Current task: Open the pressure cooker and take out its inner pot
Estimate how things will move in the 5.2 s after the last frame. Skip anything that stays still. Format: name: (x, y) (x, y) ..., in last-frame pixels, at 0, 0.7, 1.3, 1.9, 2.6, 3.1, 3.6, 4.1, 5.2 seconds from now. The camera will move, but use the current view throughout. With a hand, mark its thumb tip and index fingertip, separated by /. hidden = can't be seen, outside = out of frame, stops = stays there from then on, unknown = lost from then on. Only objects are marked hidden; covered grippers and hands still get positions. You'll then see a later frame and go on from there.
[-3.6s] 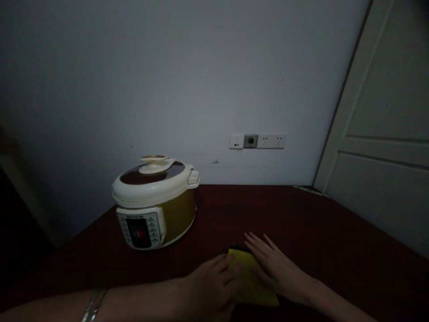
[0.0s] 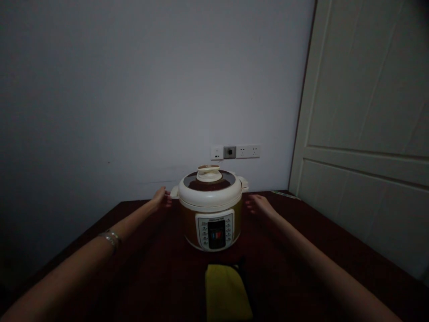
left hand: (171, 193)/(174, 199) (160, 215)/(163, 220) (159, 215)/(163, 219) (211, 158)/(207, 160) (220, 165)/(214, 168) (220, 165)/(213, 169) (220, 165)/(214, 169) stops
right hand: (250, 199)/(248, 198) (256, 227)/(256, 221) (245, 166)/(240, 161) (263, 204)/(263, 201) (267, 213)/(267, 209) (267, 213)/(267, 209) (267, 213)/(267, 209) (267, 213)/(267, 209) (249, 185)/(245, 177)

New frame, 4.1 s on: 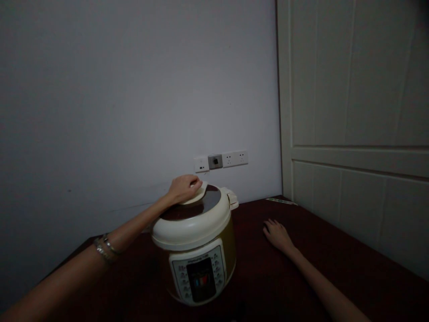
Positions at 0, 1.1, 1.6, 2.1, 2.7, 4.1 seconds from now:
left hand: (200, 182)/(198, 187) (200, 184)/(199, 187) (200, 184)/(199, 187) (199, 182)/(202, 177) (145, 208)/(151, 207) (150, 213)/(152, 220)
right hand: (265, 228)/(265, 223) (238, 200)/(234, 190) (230, 200)/(227, 190) (229, 200)/(226, 190) (172, 183)/(180, 179) (174, 184)/(185, 183)

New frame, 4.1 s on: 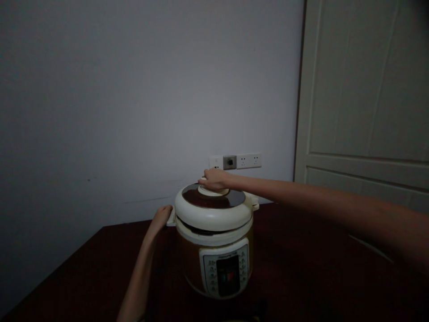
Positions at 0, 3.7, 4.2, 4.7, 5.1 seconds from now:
hinged pressure cooker lid: (213, 202) hidden hidden (282, 162) (283, 162)
left hand: (171, 207)/(173, 214) (170, 207)/(172, 214) (171, 208)/(173, 214) (169, 205)/(171, 212) (167, 190)/(165, 192)

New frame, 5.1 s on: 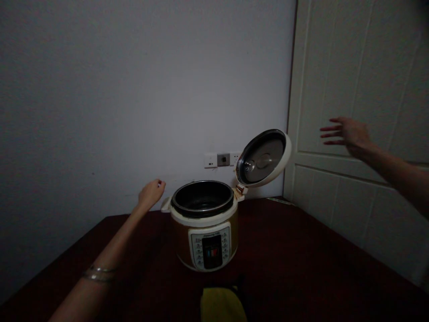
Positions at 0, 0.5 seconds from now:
left hand: (163, 182)/(162, 185) (173, 167)/(168, 170)
right hand: (338, 119)/(327, 120) (228, 94)/(225, 78)

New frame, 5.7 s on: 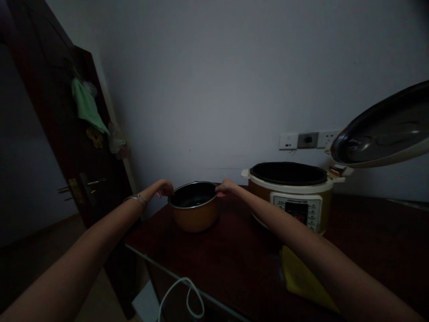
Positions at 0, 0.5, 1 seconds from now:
left hand: (180, 198)/(173, 194) (180, 198)/(176, 196) (187, 187)/(182, 184)

